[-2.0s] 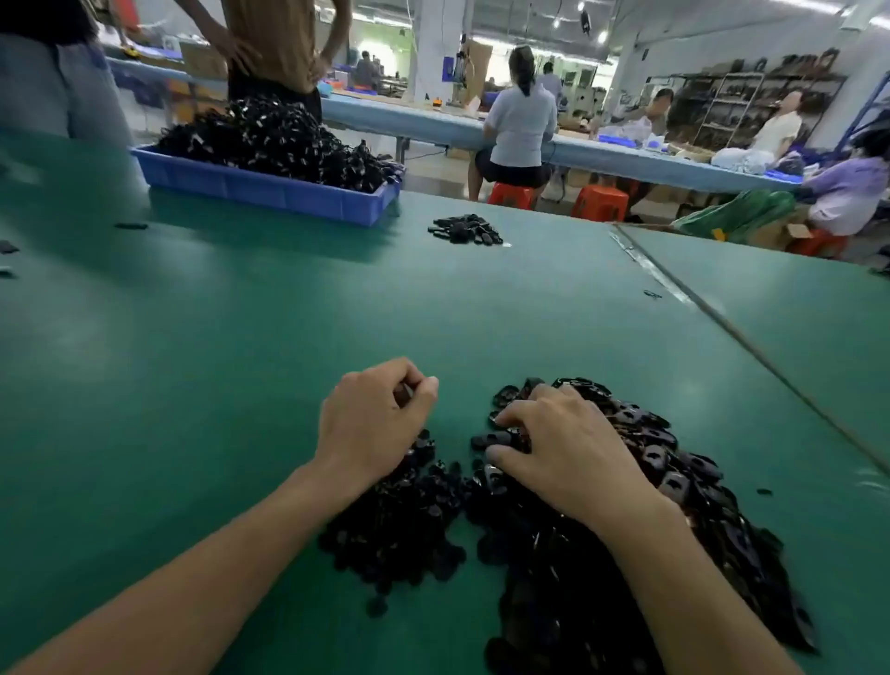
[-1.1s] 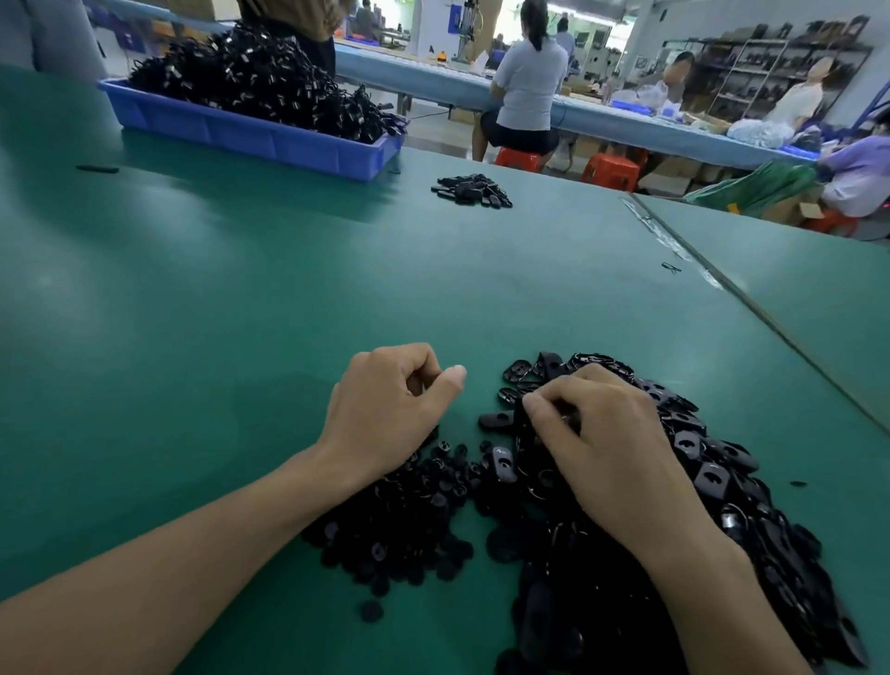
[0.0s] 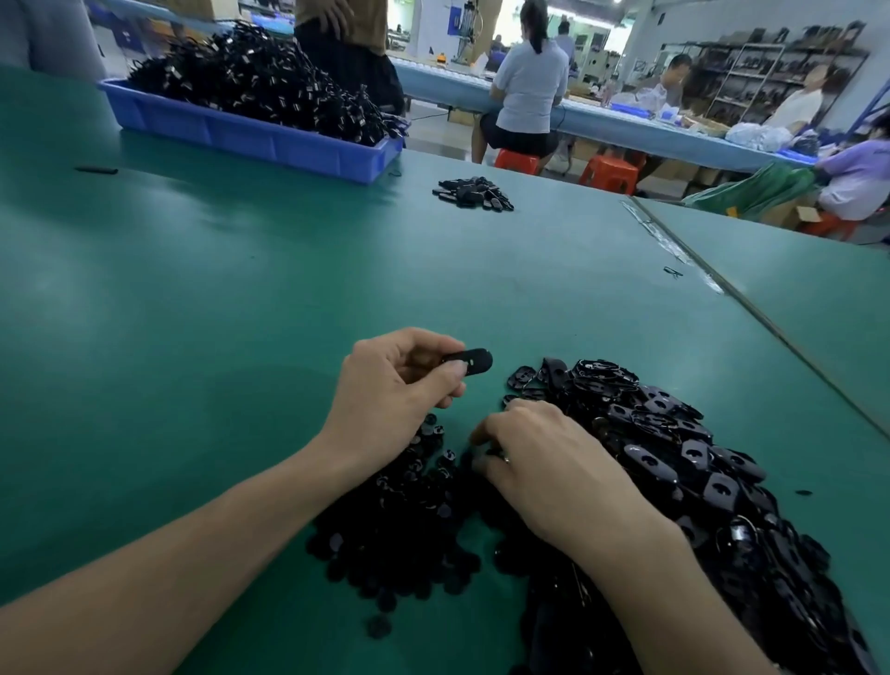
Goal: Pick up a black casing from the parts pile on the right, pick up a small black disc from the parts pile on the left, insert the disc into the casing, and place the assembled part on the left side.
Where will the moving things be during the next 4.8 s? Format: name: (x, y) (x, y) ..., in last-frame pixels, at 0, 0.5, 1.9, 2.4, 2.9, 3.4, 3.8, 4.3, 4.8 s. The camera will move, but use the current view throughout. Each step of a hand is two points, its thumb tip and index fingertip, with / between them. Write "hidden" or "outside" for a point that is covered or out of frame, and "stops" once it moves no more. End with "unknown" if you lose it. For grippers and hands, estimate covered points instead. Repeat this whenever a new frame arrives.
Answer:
black oval plastic casing: (469, 362) (472, 381) (478, 380) (501, 390) (515, 397) (497, 407) (492, 398) (500, 402) (498, 404)
left hand: (458, 367)/(461, 352) (460, 383)/(467, 369) (477, 366)/(468, 347) (492, 385)/(490, 375) (499, 398)/(506, 386) (500, 420)/(513, 403) (497, 410)/(498, 384) (500, 415)/(502, 391) (497, 418)/(498, 400)
right hand: (469, 445)/(466, 429) (463, 440)/(459, 436) (517, 399)/(501, 385) (511, 398)/(514, 395) (520, 398)/(535, 393) (507, 410)/(530, 417) (506, 413)/(510, 395) (510, 417)/(508, 406) (510, 416)/(502, 412)

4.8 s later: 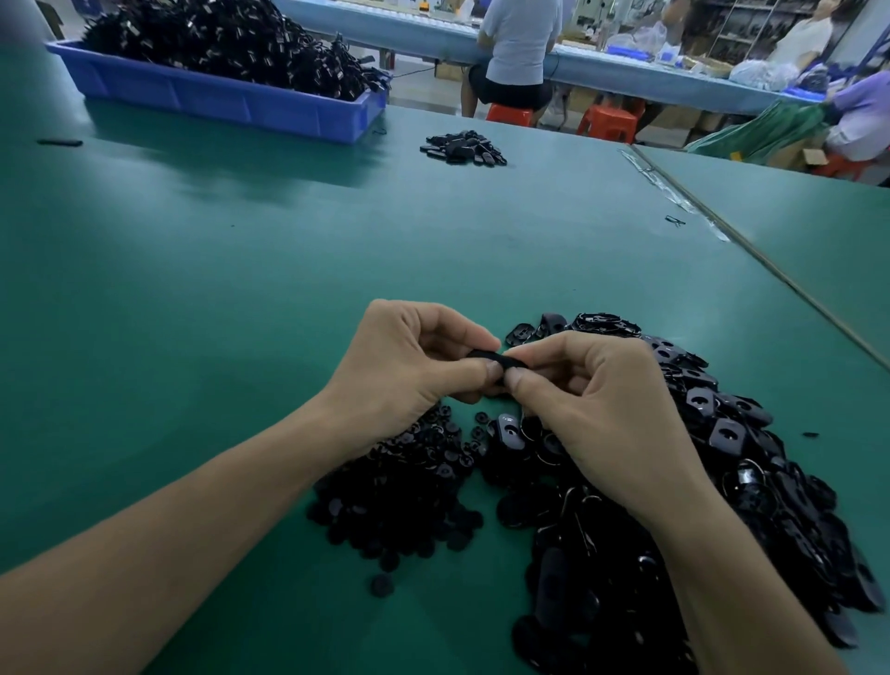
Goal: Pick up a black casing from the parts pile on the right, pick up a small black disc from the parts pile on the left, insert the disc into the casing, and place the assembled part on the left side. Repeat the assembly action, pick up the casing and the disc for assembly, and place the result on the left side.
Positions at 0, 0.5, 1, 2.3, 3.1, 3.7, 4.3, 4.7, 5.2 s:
black oval plastic casing: (495, 360) (396, 308) (388, 330) hidden hidden hidden hidden (361, 333) hidden
black oval plastic casing: hidden hidden hidden (475, 316) (459, 332) (473, 347) (489, 352) stops
left hand: (494, 375)/(494, 355) (393, 305)/(384, 289) (387, 319)/(376, 305) (460, 318)/(471, 311) (444, 335)/(445, 325) (456, 350)/(458, 340) (483, 364)/(489, 345) (486, 380)/(500, 359) (480, 365)/(486, 349)
right hand: (507, 372)/(499, 368) (468, 438)/(493, 412) (517, 372)/(521, 393) (488, 379)/(481, 376) (498, 373)/(497, 382) (502, 355)/(497, 350) (498, 357)/(501, 350) (498, 368)/(514, 373) (494, 364)/(488, 339)

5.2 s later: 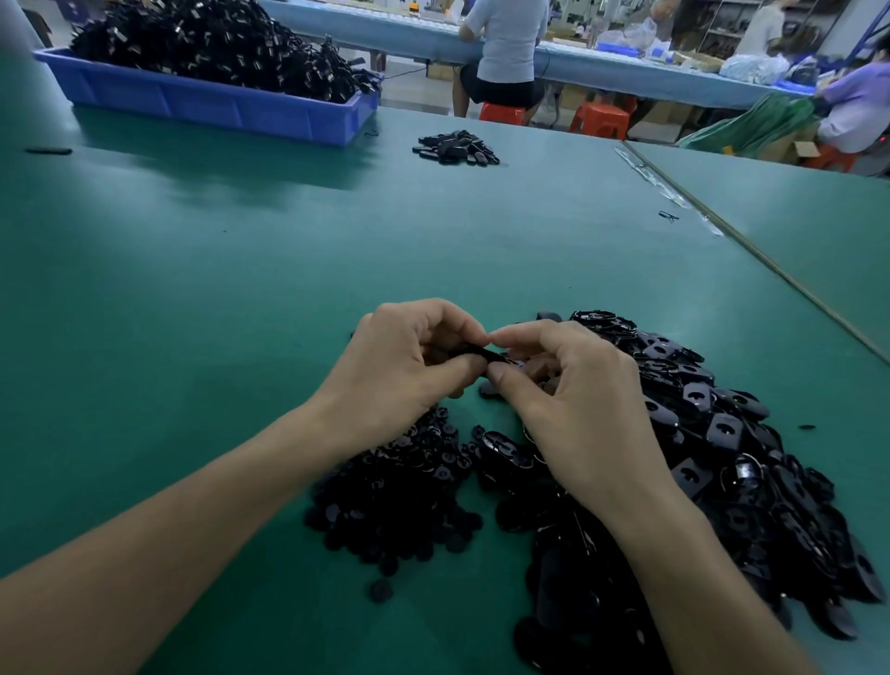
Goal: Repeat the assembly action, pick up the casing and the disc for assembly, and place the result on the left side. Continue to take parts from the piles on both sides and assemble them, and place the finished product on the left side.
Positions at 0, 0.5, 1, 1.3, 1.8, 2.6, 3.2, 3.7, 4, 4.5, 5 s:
black oval plastic casing: (488, 356) (487, 353) (481, 353) (409, 316) (384, 331) hidden hidden hidden hidden hidden hidden
black oval plastic casing: hidden hidden hidden hidden hidden (498, 342) (455, 326) (461, 349) (485, 359) (483, 354) (491, 357)
left hand: (476, 365)/(482, 349) (485, 366)/(487, 344) (483, 363)/(479, 340) (402, 320)/(405, 299) (383, 317)/(366, 316) (484, 345)/(487, 337) (443, 324)/(448, 314) (450, 346)/(453, 335) (466, 354)/(473, 345) (470, 355)/(482, 344) (480, 360)/(493, 345)
right hand: (490, 364)/(484, 339) (499, 367)/(494, 360) (496, 365)/(488, 350) (476, 419)/(477, 415) (502, 420)/(476, 414) (513, 348)/(517, 340) (474, 408)/(466, 407) (486, 395)/(492, 401) (502, 371)/(503, 365) (496, 360)/(494, 352) (501, 360)/(500, 358)

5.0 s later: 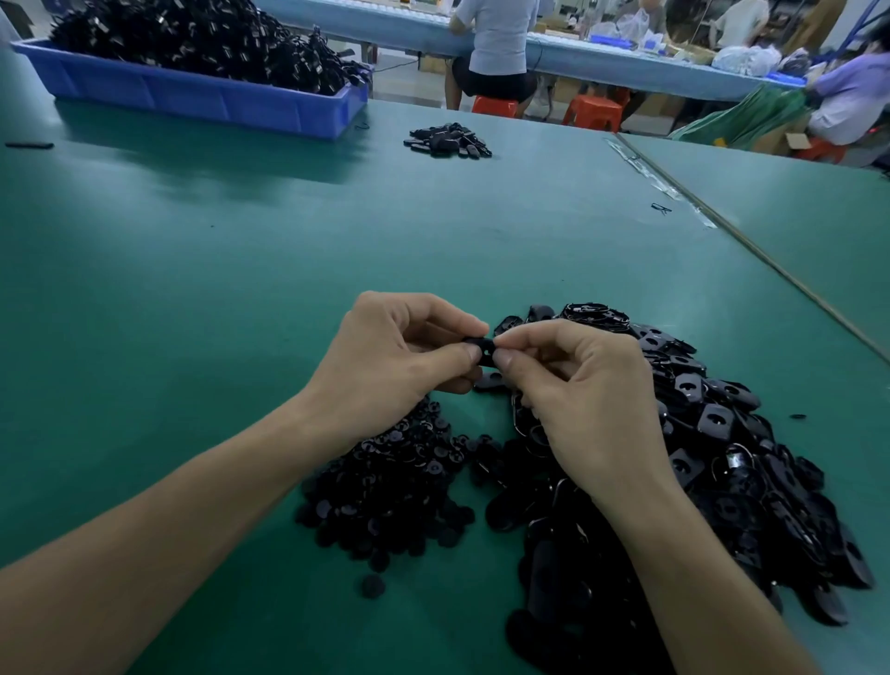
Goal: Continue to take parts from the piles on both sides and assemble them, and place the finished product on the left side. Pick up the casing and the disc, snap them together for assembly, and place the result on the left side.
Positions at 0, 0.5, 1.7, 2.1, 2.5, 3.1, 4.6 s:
black oval plastic casing: (481, 351) (481, 353) (484, 344) (482, 352) (476, 354) (377, 325) hidden
black oval plastic casing: hidden hidden hidden hidden hidden (489, 451) (494, 341)
left hand: (471, 354)/(484, 338) (475, 364)/(487, 345) (484, 355)/(487, 335) (481, 359)/(491, 345) (471, 358)/(472, 349) (378, 310)/(363, 310) (474, 341)/(465, 335)
right hand: (491, 354)/(490, 352) (490, 359)/(489, 352) (487, 355)/(492, 349) (492, 363)/(489, 362) (488, 363)/(480, 352) (464, 449)/(479, 435) (499, 348)/(498, 330)

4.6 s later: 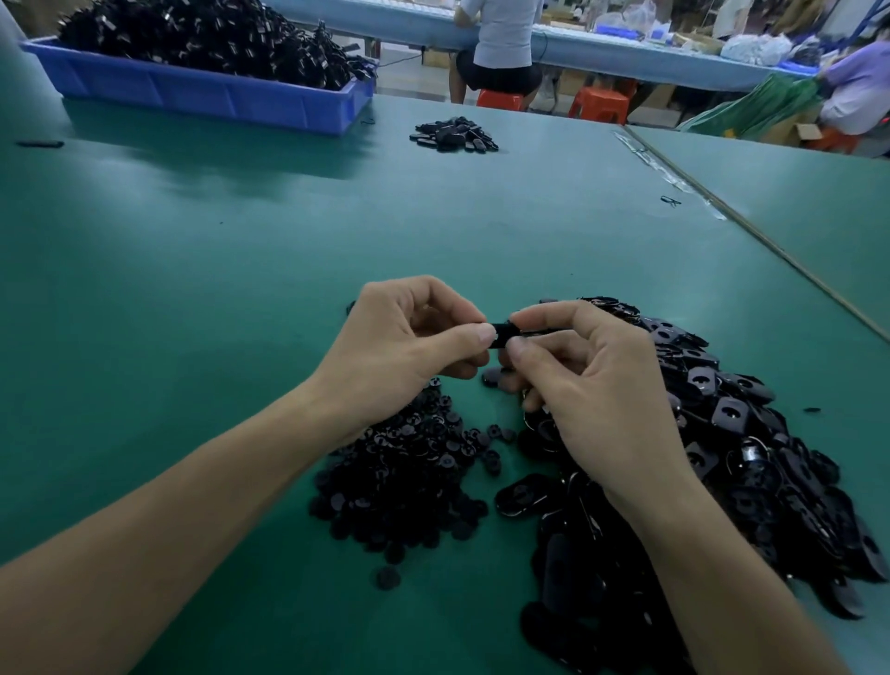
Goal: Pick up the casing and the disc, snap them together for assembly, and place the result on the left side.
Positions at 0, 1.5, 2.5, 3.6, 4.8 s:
black oval plastic casing: (506, 334) (465, 342) (486, 334) (473, 328) (492, 350)
left hand: (486, 334)/(477, 328) (459, 328)/(445, 323) (468, 330)/(472, 318) (487, 343)/(481, 321) (493, 365)/(482, 340)
right hand: (511, 341)/(511, 323) (487, 426)/(499, 428) (511, 340)/(505, 337) (498, 345)/(484, 319) (500, 356)/(503, 360)

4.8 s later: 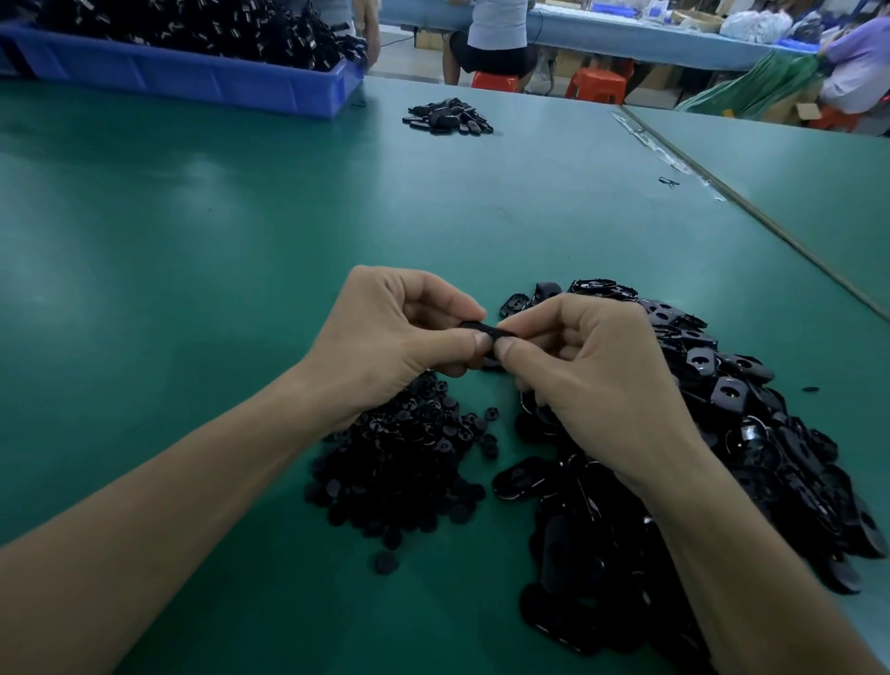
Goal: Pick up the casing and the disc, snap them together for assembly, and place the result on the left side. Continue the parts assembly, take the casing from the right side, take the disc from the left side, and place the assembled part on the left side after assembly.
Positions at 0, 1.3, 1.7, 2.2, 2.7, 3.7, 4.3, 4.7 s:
black oval plastic casing: hidden (499, 343) (491, 331) (488, 330) (455, 302) (482, 319) (484, 326) (488, 327)
left hand: (489, 349)/(478, 323) (423, 276)/(417, 292) (478, 328)/(480, 310) (469, 325)/(472, 311) (439, 296)/(444, 283) (465, 326)/(471, 306) (477, 332)/(480, 316) (480, 336)/(483, 318)
right hand: (496, 339)/(499, 343) (489, 343)/(473, 336) (486, 349)/(485, 299) (503, 333)/(499, 319) (480, 390)/(473, 386) (521, 322)/(500, 327) (505, 340)/(484, 328) (502, 335)/(501, 330)

